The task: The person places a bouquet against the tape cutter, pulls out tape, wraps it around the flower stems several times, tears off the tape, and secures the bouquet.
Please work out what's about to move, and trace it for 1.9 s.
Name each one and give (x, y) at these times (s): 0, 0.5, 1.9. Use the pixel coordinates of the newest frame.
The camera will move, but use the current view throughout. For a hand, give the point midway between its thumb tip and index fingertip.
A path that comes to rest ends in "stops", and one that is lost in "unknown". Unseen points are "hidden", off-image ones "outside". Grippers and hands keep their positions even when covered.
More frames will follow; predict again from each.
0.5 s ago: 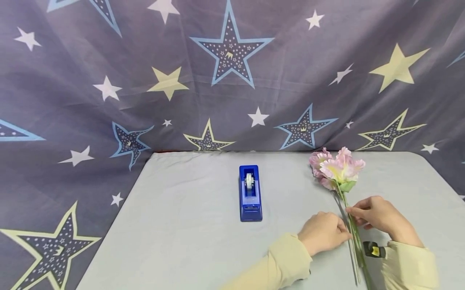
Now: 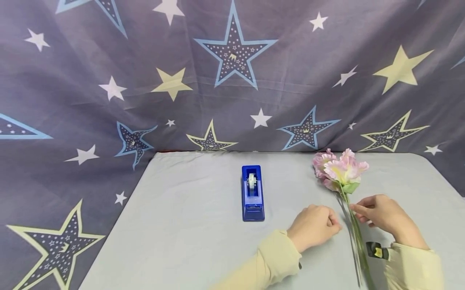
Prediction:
left hand: (331, 226) (317, 215) (253, 186)
right hand: (344, 207) (340, 201) (323, 195)

